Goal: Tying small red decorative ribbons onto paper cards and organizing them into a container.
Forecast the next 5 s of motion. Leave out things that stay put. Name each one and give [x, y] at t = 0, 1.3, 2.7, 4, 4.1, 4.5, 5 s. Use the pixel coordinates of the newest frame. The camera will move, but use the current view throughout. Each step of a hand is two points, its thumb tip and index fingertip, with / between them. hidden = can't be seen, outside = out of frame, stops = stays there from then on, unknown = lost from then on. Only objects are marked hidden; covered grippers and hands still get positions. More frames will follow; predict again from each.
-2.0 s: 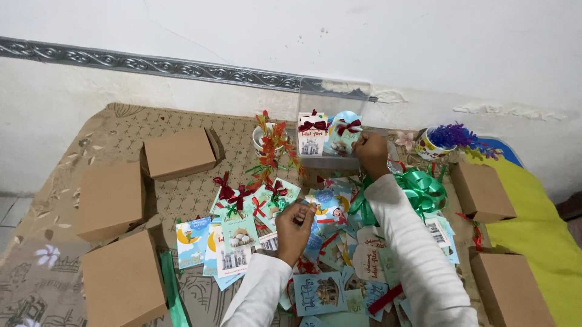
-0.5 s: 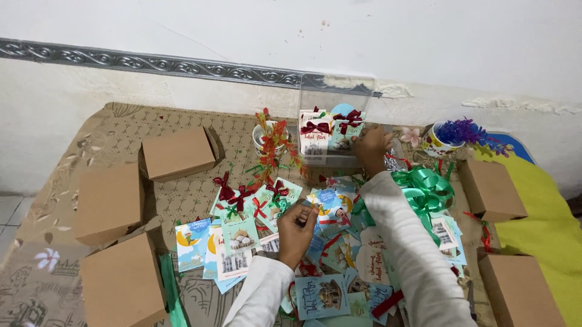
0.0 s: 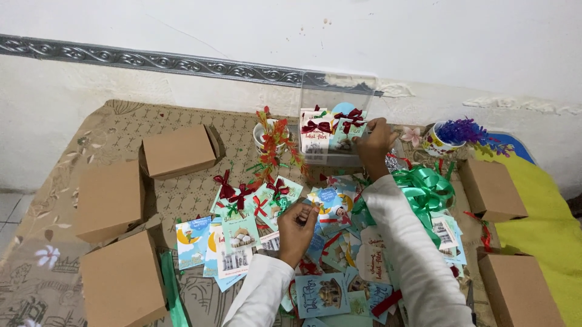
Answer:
right hand: [346, 132]/[372, 127] [324, 145]/[321, 138] [306, 139]/[310, 149] [378, 160]/[381, 158] [382, 162]/[386, 159] [392, 158]/[392, 158] [409, 148]/[402, 150]

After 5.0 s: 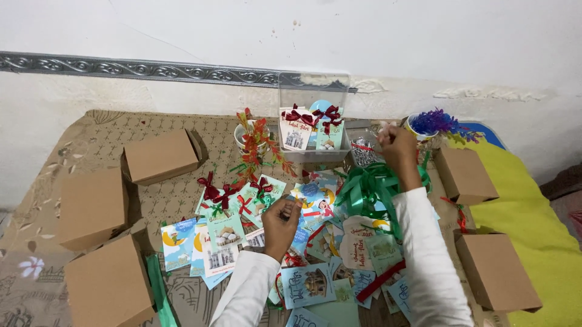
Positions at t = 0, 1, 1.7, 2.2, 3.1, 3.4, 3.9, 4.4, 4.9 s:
rounded blue card: [314, 200] [314, 200] [314, 200] [314, 200] [292, 203] [292, 202] [289, 200] [322, 192] [326, 196]
left hand: [298, 201]/[299, 209] [283, 195]/[283, 194] [284, 196]/[283, 188] [289, 214]/[292, 204] [282, 194]/[271, 182] [291, 199]/[281, 184] [283, 194]/[278, 187] [275, 196]/[273, 182] [272, 193]/[273, 184]
right hand: [384, 140]/[378, 142] [292, 201]/[288, 199] [304, 196]/[301, 196] [320, 188]/[318, 188] [304, 193]/[303, 204] [306, 194]/[304, 205] [301, 195]/[302, 204] [334, 192]/[337, 178] [294, 247]/[286, 223]

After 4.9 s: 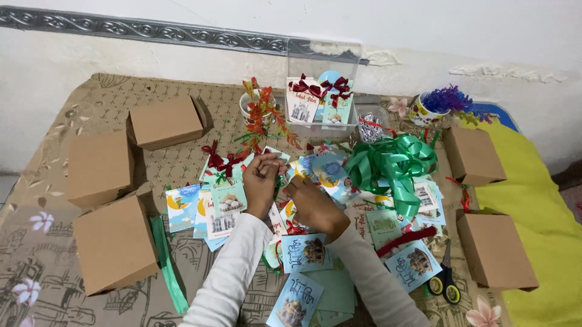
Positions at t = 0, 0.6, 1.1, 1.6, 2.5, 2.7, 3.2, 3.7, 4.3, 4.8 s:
blue crescent moon card: [293, 211] [318, 167] [309, 168] [320, 165] hidden hidden hidden hidden hidden hidden
white mosque greeting card: hidden hidden hidden [265, 211] [303, 175] [300, 167] [301, 189] [302, 189] [293, 192] [295, 192]
left hand: [275, 164]/[276, 155] [297, 171]/[294, 157] [288, 170]/[290, 171] [252, 153]/[258, 149] [293, 175]/[288, 166] [290, 169]/[279, 168] [298, 179]/[295, 177] [301, 178]/[298, 176] [298, 180]/[297, 161] [291, 179]/[293, 154]
right hand: [295, 218]/[288, 194] [338, 153]/[334, 159] [320, 162]/[326, 165] [299, 187]/[306, 176] [311, 161]/[320, 146] [314, 157]/[317, 156] [308, 168]/[303, 166] [307, 162]/[305, 162] [302, 173]/[304, 169] [300, 176]/[306, 168]

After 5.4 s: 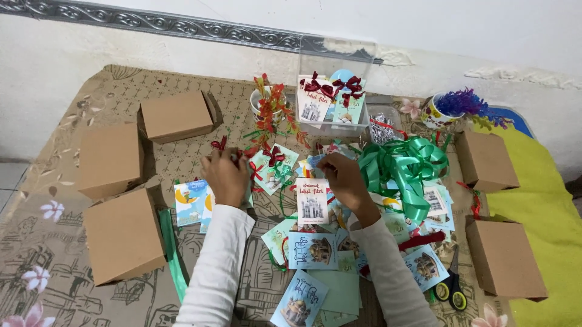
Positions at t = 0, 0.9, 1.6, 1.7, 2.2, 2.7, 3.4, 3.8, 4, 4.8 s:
dark red ribbon bow: [236, 158] [237, 151] [310, 169] [312, 171] [318, 175] [313, 162] [313, 152] [306, 156] stops
left hand: [243, 160]/[235, 153] [240, 146]/[241, 147] [309, 167]/[305, 160] [313, 171]/[308, 161] [317, 180]/[314, 160] [307, 170]/[305, 161] [306, 161]/[306, 151] [298, 161]/[298, 153] [295, 161]/[295, 153] [297, 163]/[295, 157]
right hand: [326, 166]/[319, 165] [319, 169]/[315, 168] [315, 164]/[315, 165] [316, 163]/[316, 163] [327, 159]/[323, 155] [326, 155]/[322, 159] [308, 166]/[305, 169] [312, 162]/[306, 159] [315, 162]/[315, 156] [307, 171]/[308, 163]

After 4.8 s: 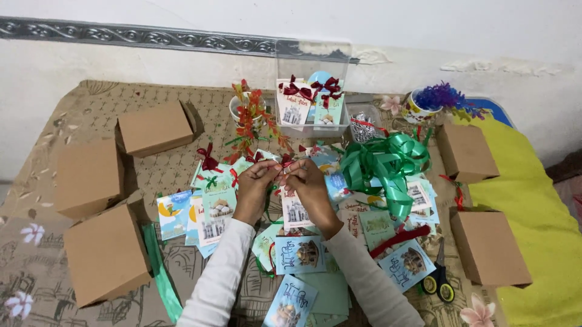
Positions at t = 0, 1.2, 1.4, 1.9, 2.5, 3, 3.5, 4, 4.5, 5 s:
right hand: [288, 176]/[290, 168] [284, 172]/[290, 168] [284, 174]/[286, 155] [285, 179]/[283, 167] [286, 175]/[288, 166] [287, 172]/[289, 170] [290, 170]/[288, 171] [289, 167]/[291, 171] [291, 167]/[292, 165] [292, 167]/[294, 165]

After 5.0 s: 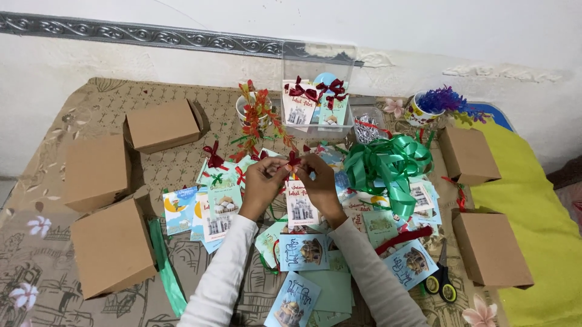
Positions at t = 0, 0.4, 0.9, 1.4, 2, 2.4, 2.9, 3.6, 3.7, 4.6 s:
white mosque greeting card: [301, 203] [301, 203] [301, 203] [301, 203] [301, 203] [301, 203] [301, 203] [301, 203] [301, 203] [305, 189]
dark red ribbon bow: [293, 161] [293, 161] [296, 161] [292, 164] [295, 168] [295, 168] [292, 170] [296, 165] [298, 166] [306, 158]
left hand: [290, 168]/[289, 163] [290, 169]/[289, 163] [287, 167]/[289, 157] [289, 168]/[285, 157] [290, 172]/[286, 162] [292, 171]/[283, 164] [291, 172]/[281, 167] [294, 171]/[282, 158] [296, 179]/[286, 160] [292, 179]/[287, 168]
right hand: [297, 166]/[299, 164] [297, 164]/[295, 164] [298, 165]/[297, 162] [296, 166]/[297, 169] [293, 169]/[292, 171] [296, 172]/[298, 173] [293, 176]/[299, 178] [299, 170]/[303, 172] [303, 171]/[305, 169] [301, 163]/[302, 158]

